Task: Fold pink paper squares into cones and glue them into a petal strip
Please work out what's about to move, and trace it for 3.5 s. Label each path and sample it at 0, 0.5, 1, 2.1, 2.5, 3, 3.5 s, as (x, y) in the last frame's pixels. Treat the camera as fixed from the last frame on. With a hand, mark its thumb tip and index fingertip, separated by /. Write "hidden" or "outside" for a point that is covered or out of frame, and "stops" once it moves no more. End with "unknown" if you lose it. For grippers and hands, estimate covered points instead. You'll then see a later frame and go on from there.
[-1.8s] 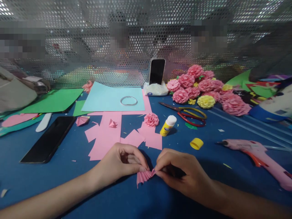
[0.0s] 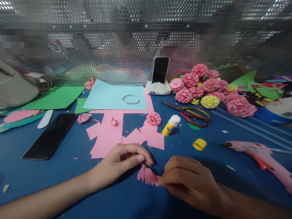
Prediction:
pleated pink paper petal strip: (148, 175) (147, 178) (149, 190) (150, 186) (152, 188) (151, 186) (155, 195)
left hand: (147, 157)/(153, 164) (144, 176)/(156, 171) (147, 181)/(150, 183) (150, 189)/(154, 178) (148, 190)/(155, 183) (149, 189)/(155, 184) (153, 194)/(157, 195)
right hand: (165, 181)/(162, 185) (160, 177)/(159, 179) (160, 189)/(159, 189) (161, 188)/(159, 188) (162, 186)/(160, 188) (163, 189)/(160, 189) (168, 199)/(166, 202)

